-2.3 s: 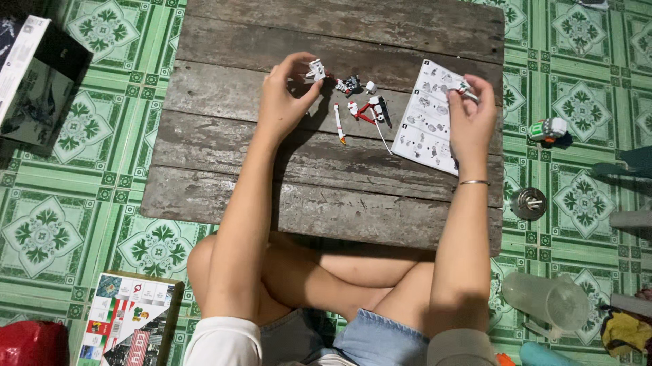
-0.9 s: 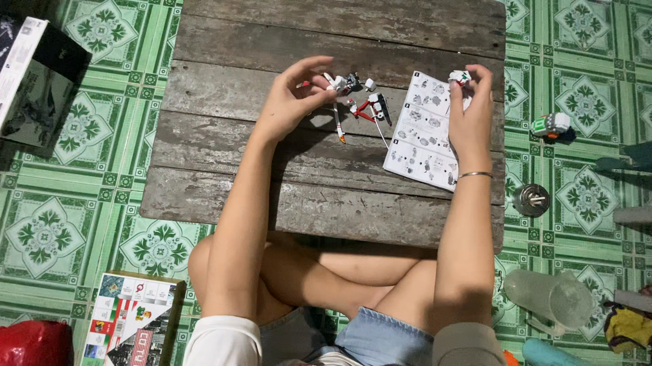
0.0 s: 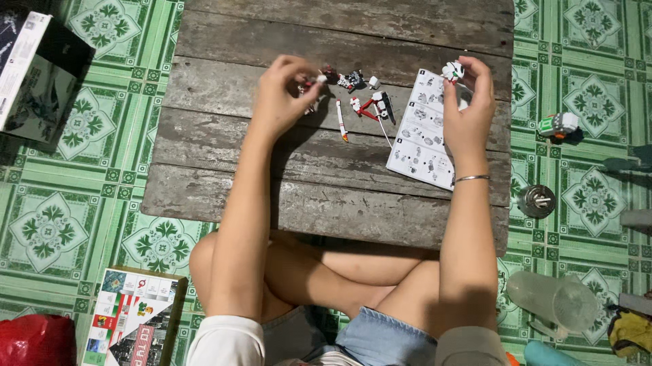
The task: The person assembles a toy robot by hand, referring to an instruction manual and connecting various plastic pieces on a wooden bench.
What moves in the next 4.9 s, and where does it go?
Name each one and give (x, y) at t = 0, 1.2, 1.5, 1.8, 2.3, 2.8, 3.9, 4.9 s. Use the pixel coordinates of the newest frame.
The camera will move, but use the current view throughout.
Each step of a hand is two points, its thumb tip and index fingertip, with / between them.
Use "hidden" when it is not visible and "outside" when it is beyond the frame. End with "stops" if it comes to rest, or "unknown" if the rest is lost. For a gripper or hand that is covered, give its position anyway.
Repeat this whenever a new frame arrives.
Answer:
white robot head piece with green and red details: (453, 70) (420, 85) (406, 88) (397, 98) (386, 104) (383, 104) (389, 106) (391, 101)
flat white armor piece with pegs: (321, 79) (354, 101) (360, 108) (363, 110) (369, 113) (370, 115) (368, 98) (369, 96)
left hand: (319, 86)/(318, 77) (351, 105)/(353, 103) (362, 114)/(365, 100) (364, 120)/(365, 103) (363, 124)/(366, 100) (364, 124)/(369, 98) (360, 97)/(359, 95) (364, 108)/(364, 89)
right hand: (450, 81)/(459, 61) (420, 92)/(424, 67) (413, 98)/(413, 75) (402, 103)/(404, 85) (391, 114)/(393, 96) (388, 116)/(391, 93) (391, 122)/(390, 98) (391, 115)/(400, 90)

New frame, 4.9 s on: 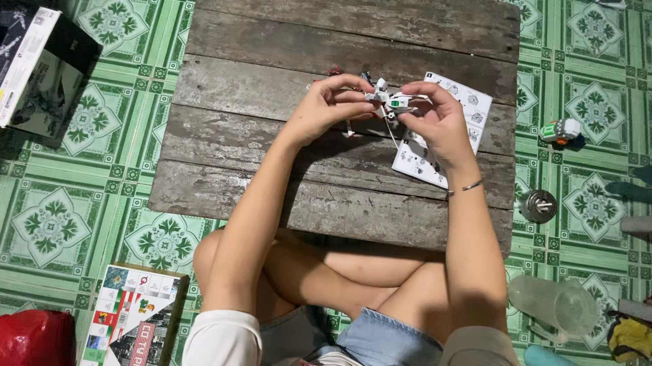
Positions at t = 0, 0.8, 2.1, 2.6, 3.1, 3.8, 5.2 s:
white robot head piece with green and red details: (398, 102) (398, 99) (482, 64) (474, 65) (471, 65) (463, 67) (531, 77)
flat white armor piece with pegs: (377, 97) (375, 109) (363, 98) (337, 58) (339, 98) (342, 146) (342, 146)
left hand: (371, 108)/(372, 89) (372, 114)/(379, 89) (369, 107)/(363, 91) (332, 63)/(339, 51) (281, 58)/(292, 44) (339, 88)/(340, 71) (326, 88)/(338, 69)
right hand: (398, 115)/(407, 91) (400, 111)/(402, 89) (483, 75)/(481, 76) (475, 77)/(474, 77) (473, 76)/(470, 78) (463, 79)/(465, 81) (546, 110)/(538, 71)

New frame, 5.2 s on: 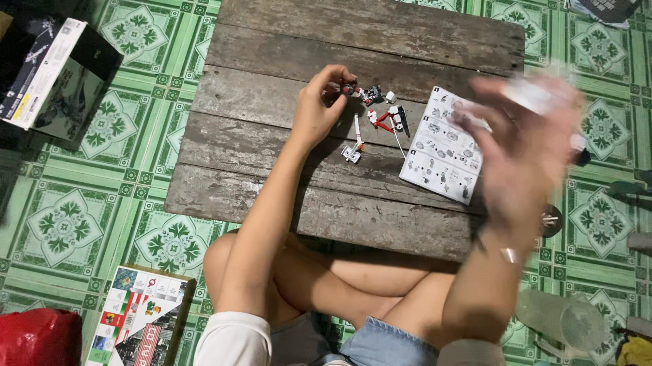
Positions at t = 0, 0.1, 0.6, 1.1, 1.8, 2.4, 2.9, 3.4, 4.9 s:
white robot head piece with green and red details: (535, 91) (459, 58) (467, 78) (460, 79) (447, 79) (428, 102) (454, 85) (479, 78) (472, 81)
black pronged robot piece with red end: (373, 93) (373, 93) (373, 93) (373, 91) (372, 89) (374, 90) (362, 77) hidden (322, 71)
left hand: (337, 98)/(349, 81) (340, 97)/(349, 81) (351, 108)/(353, 88) (368, 107)/(369, 91) (363, 85)/(372, 81) (364, 90)/(372, 81) (360, 87)/(358, 70) (360, 101)/(358, 86) (359, 111)/(359, 93)
right hand: (549, 122)/(541, 85) (460, 75)/(463, 60) (462, 87)/(468, 80) (457, 85)/(464, 81) (451, 87)/(451, 82) (434, 111)/(427, 90) (463, 93)/(455, 75) (488, 86)/(481, 80) (477, 89)/(477, 73)

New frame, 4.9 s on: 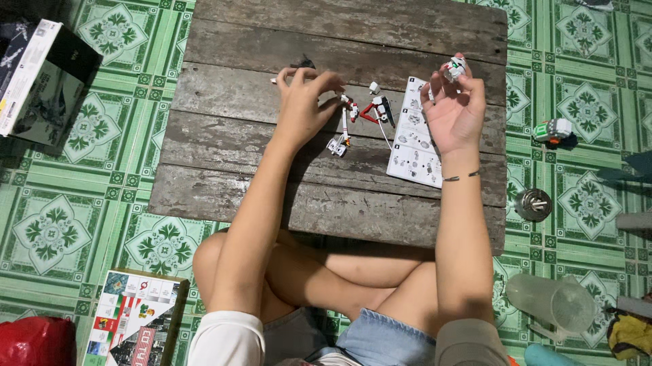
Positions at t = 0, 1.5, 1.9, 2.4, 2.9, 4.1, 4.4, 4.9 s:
white robot head piece with green and red details: (454, 69) (450, 69) (447, 69) (452, 68) (450, 69) (469, 68) (441, 68) (436, 69)
flat white armor piece with pegs: (336, 147) (336, 147) (336, 147) (336, 147) (336, 147) (340, 127) (344, 130) (326, 142)
small white limb piece with red tip: (345, 100) (341, 87) (337, 86) (331, 84) stops
left hand: (343, 104)/(342, 85) (346, 98)/(344, 82) (329, 90)/(331, 82) (294, 85)/(288, 82) (296, 111)/(296, 91) (343, 135)/(347, 129) (345, 134)/(354, 123) (324, 154)/(346, 131)
right hand: (460, 77)/(460, 60) (456, 77)/(456, 67) (454, 78)/(453, 67) (457, 77)/(456, 66) (455, 78)/(455, 70) (477, 75)/(470, 71) (438, 82)/(446, 61) (434, 83)/(444, 62)

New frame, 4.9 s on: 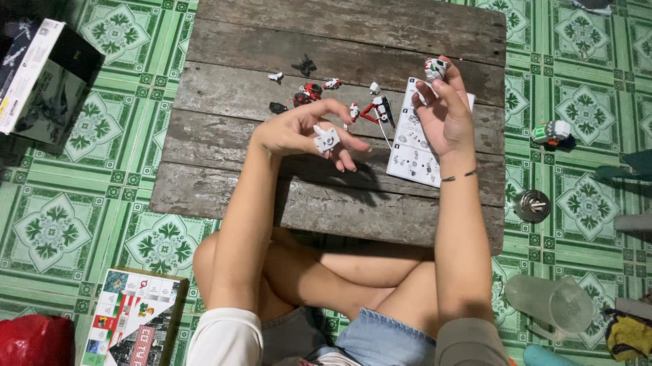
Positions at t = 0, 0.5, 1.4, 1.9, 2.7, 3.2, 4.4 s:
white robot head piece with green and red details: (435, 69) (439, 67) (430, 69) (471, 77) (445, 53) (436, 60) (435, 63)
flat white armor piece with pegs: (326, 139) (336, 90) (327, 83) stops
left hand: (324, 151)/(346, 128) (331, 101)/(330, 81) (364, 106)/(367, 101) (371, 101)/(367, 91) (372, 110)/(376, 101) (375, 102)/(374, 93) (377, 88)/(378, 79)
right hand: (433, 83)/(442, 62) (436, 81)/(445, 61) (431, 82)/(436, 63) (477, 88)/(478, 84) (450, 59)/(452, 50) (440, 68)/(444, 58) (444, 68)/(438, 60)

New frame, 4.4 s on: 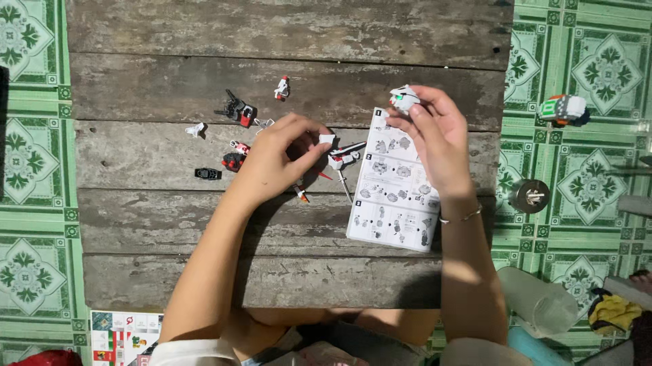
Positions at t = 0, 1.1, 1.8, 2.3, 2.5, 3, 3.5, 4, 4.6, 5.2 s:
white robot head piece with green and red details: (404, 99) (391, 102) (376, 117) stops
round black and red robot piece: (233, 162) (233, 162) (233, 162) (237, 163) (236, 161) (291, 133) (198, 69) (174, 67) (257, 128) (339, 151)
small red limb piece with white trim: (240, 147) (240, 147) (240, 147) (240, 147) (240, 147) (240, 147) (240, 147) (240, 147) (301, 164) (407, 127)
left hand: (326, 148)/(326, 134) (325, 153)/(330, 139) (128, 92)/(138, 94) (235, 188)/(223, 159) (234, 184)/(224, 161) (287, 164)/(286, 128) (197, 106)/(182, 73) (150, 85)/(154, 58) (236, 145)/(239, 121) (331, 164)/(340, 141)
right hand: (416, 110)/(409, 91) (390, 118)/(400, 95) (382, 130)/(381, 113) (378, 133)/(382, 113) (380, 130)/(384, 107) (382, 125)/(387, 106) (344, 172)/(336, 153) (268, 194)/(270, 172) (304, 186)/(299, 167) (397, 138)/(398, 119)

